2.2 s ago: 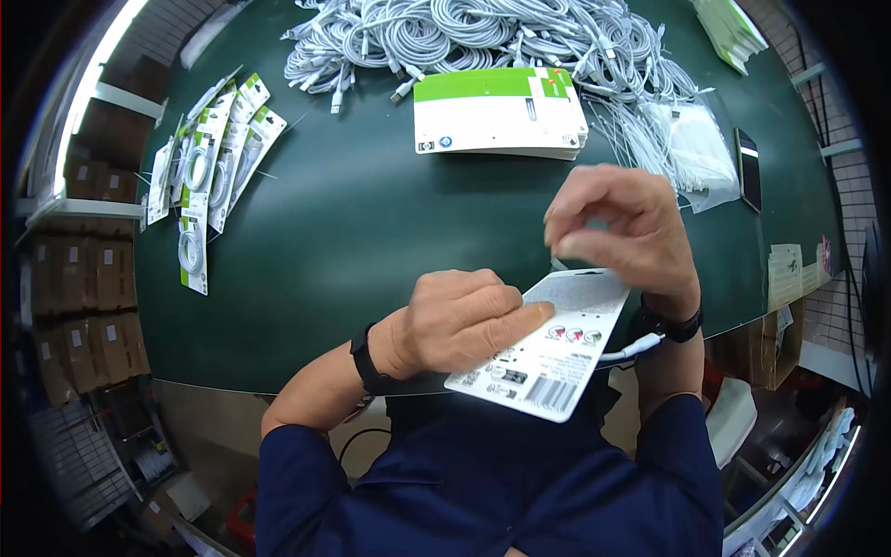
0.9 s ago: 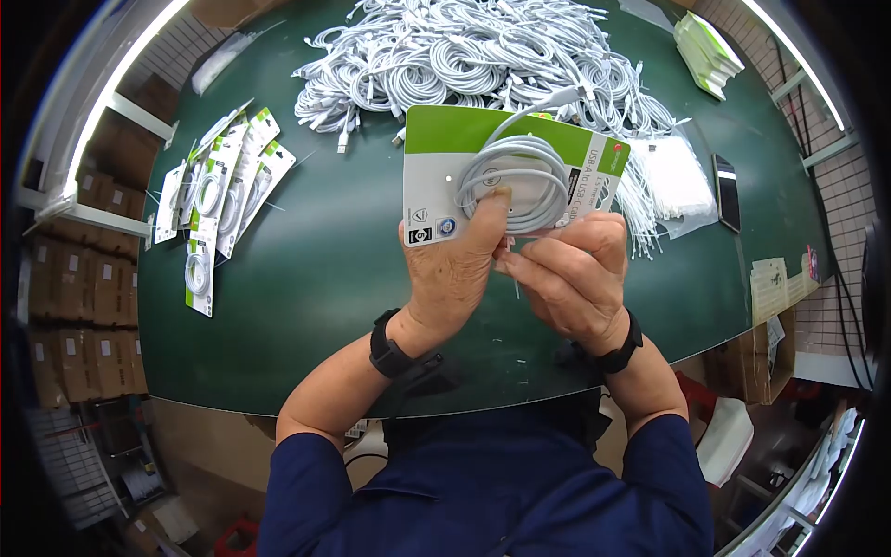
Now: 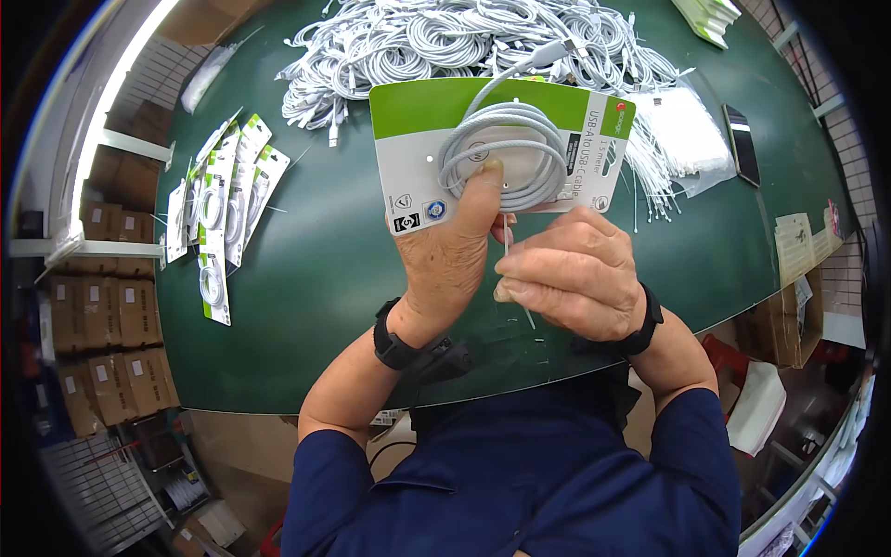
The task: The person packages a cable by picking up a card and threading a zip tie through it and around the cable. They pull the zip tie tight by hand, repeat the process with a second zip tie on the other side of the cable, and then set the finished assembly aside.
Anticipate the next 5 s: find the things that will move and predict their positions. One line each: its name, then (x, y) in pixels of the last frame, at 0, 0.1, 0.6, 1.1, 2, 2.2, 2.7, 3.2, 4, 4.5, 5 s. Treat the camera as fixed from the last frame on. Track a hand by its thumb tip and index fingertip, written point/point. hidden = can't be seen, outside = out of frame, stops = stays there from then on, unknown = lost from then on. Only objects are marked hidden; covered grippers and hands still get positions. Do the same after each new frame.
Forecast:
coiled white USB cable: (503, 156) (500, 155) (498, 155) (503, 157) (512, 159) (512, 157) (516, 159) (519, 161) (524, 164) stops
white zip tie: (511, 267) (508, 267) (498, 265) (511, 273) (546, 166) (533, 161) (518, 210) (531, 215) (535, 212) (540, 213) (543, 214)
left hand: (495, 163)/(484, 152) (495, 163)/(484, 152) (491, 166)/(481, 159) (492, 166)/(489, 167) (506, 171)/(506, 168) (508, 178)/(516, 167) (506, 185)/(518, 169) (508, 179)/(518, 163) (515, 193)/(524, 170) (521, 191)/(509, 175) (522, 202)/(522, 174)
right hand: (517, 296)/(511, 282) (515, 302)/(509, 289) (502, 288)/(505, 280) (508, 263)/(504, 258) (535, 186)/(537, 172) (540, 189)/(517, 169) (538, 225)/(515, 216) (534, 218)/(541, 216) (539, 202)/(548, 198) (540, 198)/(551, 192) (542, 198)/(553, 192)

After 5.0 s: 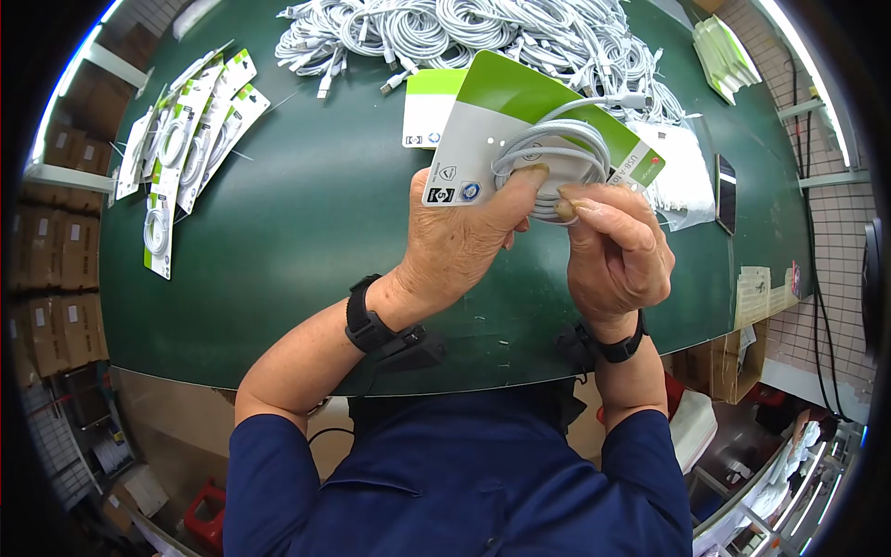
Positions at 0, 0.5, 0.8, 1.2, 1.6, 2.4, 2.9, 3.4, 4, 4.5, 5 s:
left hand: (535, 201)/(544, 173) (530, 207)/(553, 176) (528, 206)/(553, 180) (526, 207)/(553, 180) (523, 211)/(552, 183) (527, 214)/(555, 186) (529, 213)/(553, 183) (533, 200)/(553, 187) (543, 195)/(546, 179) (545, 194)/(554, 185) (540, 177)/(539, 180)
right hand: (562, 203)/(582, 200) (563, 203)/(579, 200) (564, 205)/(582, 200) (564, 205)/(581, 200) (557, 203)/(573, 198) (563, 198)/(581, 194) (562, 197)/(576, 194) (560, 200)/(574, 199) (563, 204)/(581, 197) (566, 200)/(582, 195) (552, 199)/(563, 193)

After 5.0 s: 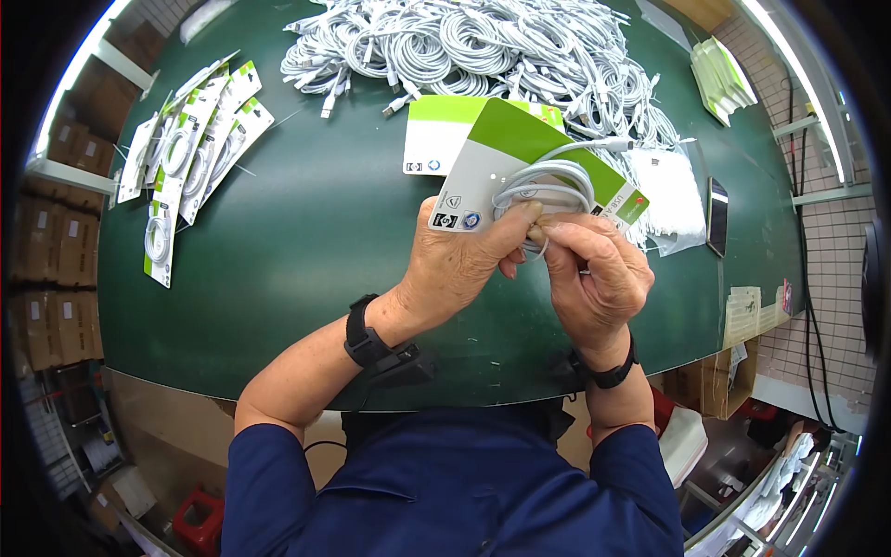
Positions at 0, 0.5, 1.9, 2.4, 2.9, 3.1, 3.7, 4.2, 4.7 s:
green and white packaging card: (535, 178) (541, 185) (561, 250) (514, 220) (504, 231) (479, 251) (507, 308) (490, 315) (464, 298)
coiled white USB cable: (543, 199) (541, 200) (563, 263) (493, 229) (483, 239) (469, 265) (488, 322) (498, 349) (488, 336)
white zip tie: (542, 251) (527, 260) (517, 290) hidden hidden hidden hidden hidden hidden
left hand: (534, 211)/(533, 213) (531, 208)/(533, 208) (542, 262)/(544, 238) (497, 220)/(496, 214) (492, 214)/(493, 215) (470, 241)/(469, 247) (487, 296)/(499, 286) (486, 307)/(492, 295) (470, 283)/(462, 265)
right hand: (545, 232)/(555, 228) (538, 249)/(544, 235) (564, 266)/(551, 248) (531, 242)/(526, 217) (550, 218)/(549, 214) (548, 255)/(553, 250) (514, 300)/(512, 292) (511, 286)/(522, 287) (493, 258)/(500, 255)

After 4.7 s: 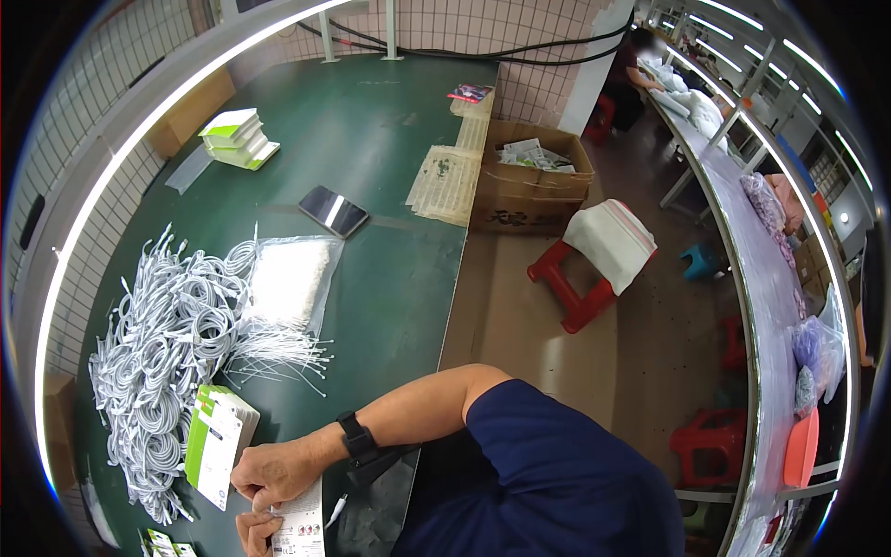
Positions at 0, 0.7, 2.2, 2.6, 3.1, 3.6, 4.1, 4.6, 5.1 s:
green and white packaging card: (297, 522) (285, 516) (245, 500) (262, 511) (263, 506) (257, 500) (257, 504) (261, 507) (250, 503)
coiled white USB cable: (336, 512) (301, 528) (243, 500) (266, 517) (271, 510) (264, 508) stops
white zip tie: hidden hidden (265, 517) (257, 511) (248, 504) (239, 497) stops
left hand: (289, 514)/(271, 519) (282, 522)/(264, 518) (248, 522)/(240, 502) (252, 528)/(203, 512) (271, 513)/(243, 498) (262, 507)/(242, 505) stops
right hand: (262, 507)/(264, 500) (268, 515)/(267, 504) (235, 465)/(225, 455) (252, 485)/(239, 479) (253, 486)/(243, 480) (252, 476)/(231, 474) (259, 491)/(226, 491) (260, 491)/(229, 493) (262, 495)/(244, 493)

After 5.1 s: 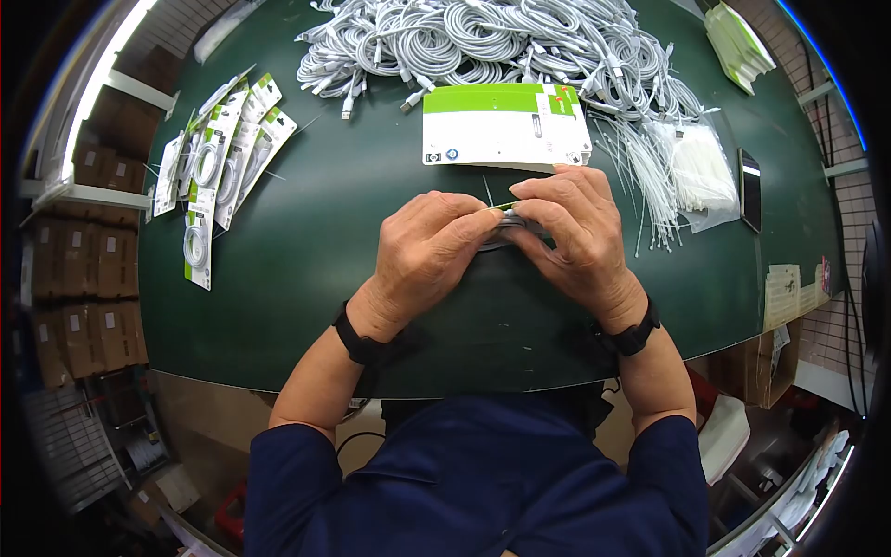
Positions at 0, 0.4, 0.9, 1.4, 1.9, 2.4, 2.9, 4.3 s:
green and white packaging card: (501, 217) (498, 219) (497, 221) (494, 224) (489, 221) (518, 244) (525, 248) (566, 260)
coiled white USB cable: (497, 235) (496, 237) (494, 241) (493, 242) (491, 240) (514, 256) (511, 258) (553, 271)
white zip tie: (487, 189) (492, 193) (488, 197) (483, 198) (478, 199) (496, 211) (513, 216) (573, 227)
left hand: (485, 225)/(493, 213) (480, 231)/(487, 225) (481, 235)/(481, 230) (478, 236)/(480, 233) (470, 231)/(472, 230) (483, 247)/(488, 247) (469, 254)/(479, 251) (527, 255)/(536, 255)
right hand: (517, 228)/(527, 211) (515, 231)/(522, 217) (514, 236)/(517, 225) (517, 233)/(515, 224) (512, 238)/(516, 217) (624, 153)/(631, 146) (604, 162)/(605, 158) (634, 129)/(643, 132)

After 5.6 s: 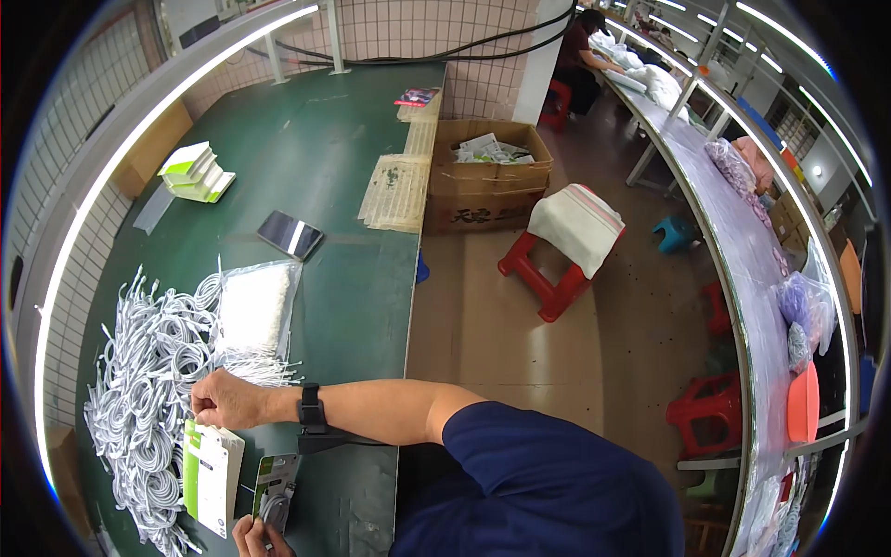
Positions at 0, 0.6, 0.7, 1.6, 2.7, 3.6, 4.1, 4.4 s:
green and white packaging card: (271, 497) (273, 499) (273, 498) (270, 510) (277, 519) (276, 517) (276, 512) (285, 503)
white zip tie: (246, 487) (248, 490) (248, 489) (250, 505) (256, 513) (261, 514) hidden hidden
white zip tie: hidden (227, 464) (228, 464) (245, 492) (257, 489) (257, 495) (290, 531) (304, 538)
left hand: (262, 523)/(261, 522) (264, 524)/(262, 523) (264, 523)/(263, 522) (277, 526)/(269, 529) (286, 533)/(276, 535) stops
right hand: (203, 421)/(204, 416) (201, 438)/(205, 439) (202, 446)/(209, 445) (220, 480)/(226, 478) (240, 486)/(247, 481) (246, 495)/(255, 491) (258, 518)/(259, 511) (264, 519)/(266, 513)

